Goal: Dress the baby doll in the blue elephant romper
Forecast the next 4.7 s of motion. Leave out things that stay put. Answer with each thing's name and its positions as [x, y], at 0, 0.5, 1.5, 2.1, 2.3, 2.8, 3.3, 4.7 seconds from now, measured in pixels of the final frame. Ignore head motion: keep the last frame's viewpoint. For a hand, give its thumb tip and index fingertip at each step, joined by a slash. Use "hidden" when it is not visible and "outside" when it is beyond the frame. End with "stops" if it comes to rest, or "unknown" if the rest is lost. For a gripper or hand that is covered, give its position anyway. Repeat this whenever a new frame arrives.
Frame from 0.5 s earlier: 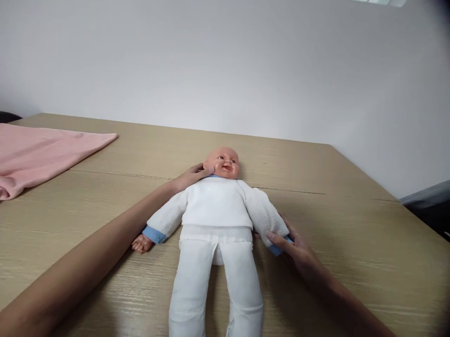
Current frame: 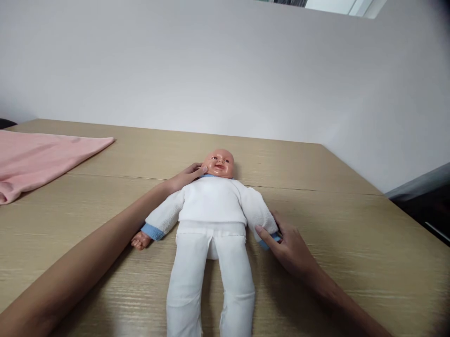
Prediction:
left hand: [209, 166]/[209, 167] [195, 169]/[194, 173] outside unknown
right hand: [257, 225]/[256, 210] [278, 295]/[285, 254] outside unknown

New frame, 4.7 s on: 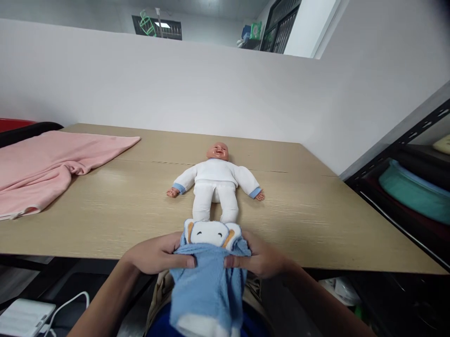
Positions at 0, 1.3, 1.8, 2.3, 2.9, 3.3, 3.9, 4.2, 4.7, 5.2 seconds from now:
blue elephant romper: [210, 276] [215, 265] [216, 239] [218, 223] [215, 222] [218, 222] [221, 227] [224, 228] [222, 217] [227, 218]
left hand: [196, 266]/[207, 262] [199, 249]/[201, 240] [199, 224]/[201, 208] [196, 218]/[202, 200] [191, 218]/[195, 202] [194, 207]/[198, 190] [218, 221]/[223, 211] [229, 210]/[232, 207] [219, 216]/[220, 217] [237, 226]/[232, 223]
right hand: [219, 272]/[204, 246] [219, 249]/[218, 242] [219, 236]/[216, 213] [223, 223]/[221, 203] [219, 216]/[218, 204] [236, 206]/[228, 196] [236, 214]/[232, 219] [232, 237]/[226, 230] [233, 233]/[221, 222] [241, 214]/[238, 214]

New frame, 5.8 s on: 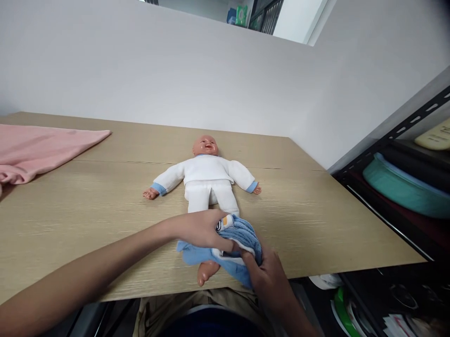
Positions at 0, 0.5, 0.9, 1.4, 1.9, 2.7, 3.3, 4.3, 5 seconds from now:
blue elephant romper: [231, 247] [237, 253] [234, 251] [225, 231] [223, 227] [218, 228] [225, 223] [210, 200] [208, 195]
left hand: [237, 252]/[238, 241] [223, 250]/[229, 231] [229, 253]/[226, 228] [231, 234]/[235, 215] [225, 230]/[228, 221] [232, 220]/[218, 205] [210, 229]/[211, 218] [197, 172]/[194, 176] [194, 170]/[190, 178]
right hand: [241, 247]/[235, 231] [244, 267]/[243, 248] [241, 265]/[240, 243] [247, 242]/[250, 223] [242, 237]/[243, 219] [241, 206]/[239, 206] [226, 194]/[225, 195] [227, 175]/[226, 176] [226, 171]/[226, 177]

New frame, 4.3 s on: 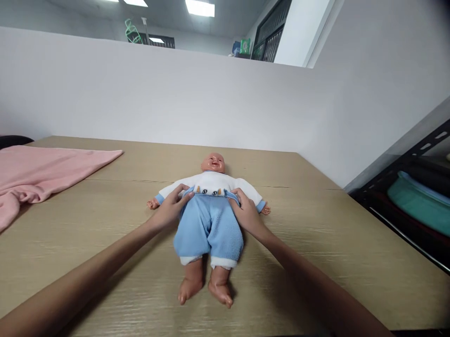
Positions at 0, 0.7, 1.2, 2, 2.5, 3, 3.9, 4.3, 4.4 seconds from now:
blue elephant romper: [210, 223] [208, 217] [209, 217] [205, 218] [209, 212] [212, 216] stops
left hand: [197, 193]/[195, 196] [195, 190]/[191, 198] [189, 189]/[190, 192] [182, 207]/[187, 199] [188, 193]/[194, 192] [184, 195]/[192, 190] [189, 190]/[189, 194] [188, 186]/[190, 189] [186, 185]/[188, 189]
right hand: [228, 196]/[228, 196] [227, 191]/[228, 197] [234, 195]/[230, 193] [232, 210]/[231, 206] [234, 194]/[227, 194] unknown

